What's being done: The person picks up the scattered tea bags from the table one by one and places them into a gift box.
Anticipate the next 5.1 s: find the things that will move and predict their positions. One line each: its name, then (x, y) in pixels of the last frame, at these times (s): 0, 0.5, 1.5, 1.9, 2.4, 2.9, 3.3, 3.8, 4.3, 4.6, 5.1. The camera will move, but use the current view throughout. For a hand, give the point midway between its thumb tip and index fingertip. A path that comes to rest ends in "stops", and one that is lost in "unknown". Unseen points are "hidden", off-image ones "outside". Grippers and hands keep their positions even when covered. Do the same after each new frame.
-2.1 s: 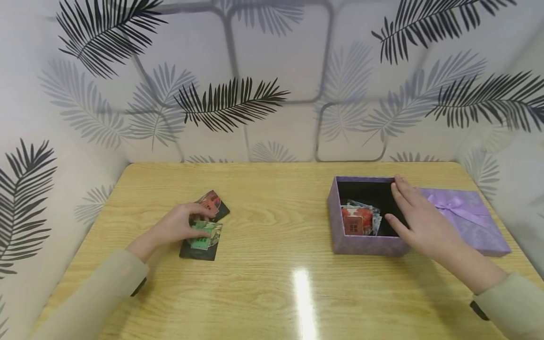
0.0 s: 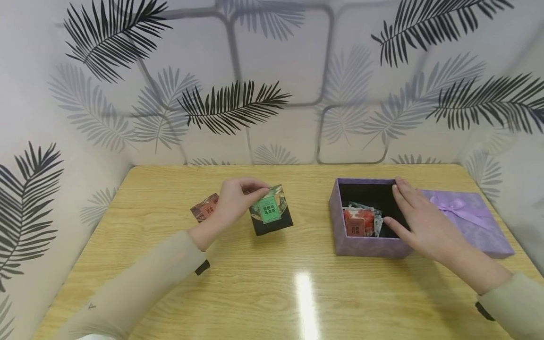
green and black tea bag: (270, 210) (312, 195) (371, 203) (362, 196) (362, 212) (362, 220) (360, 224) stops
left hand: (271, 188) (313, 173) (366, 179) (360, 175) (361, 194) (361, 202) (358, 198) (354, 197) (311, 190) (285, 191) (254, 197)

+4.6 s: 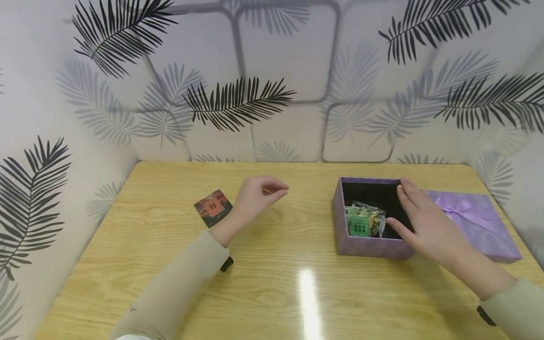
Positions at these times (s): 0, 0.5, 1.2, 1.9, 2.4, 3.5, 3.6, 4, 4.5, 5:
red and black tea bag: (213, 208) (213, 208) (213, 208) (213, 208) (216, 206) (216, 202) (216, 202) (216, 202) (224, 202) (238, 204)
left hand: (288, 189) (257, 194) (228, 191) (216, 192) (221, 196) (222, 194) (222, 194) (219, 192) (225, 194) (236, 194)

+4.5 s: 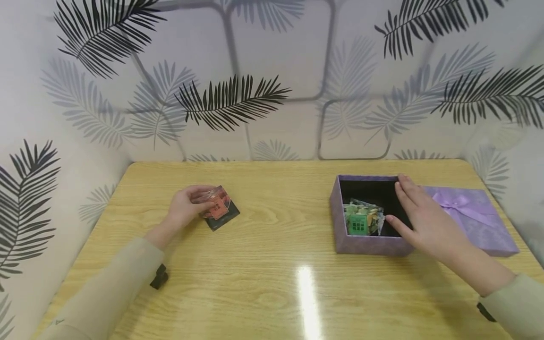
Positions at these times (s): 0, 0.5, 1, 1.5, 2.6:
red and black tea bag: (218, 208) (233, 209) (251, 208) (274, 206) (343, 189)
left hand: (221, 194) (232, 194) (251, 190) (273, 185) (334, 169)

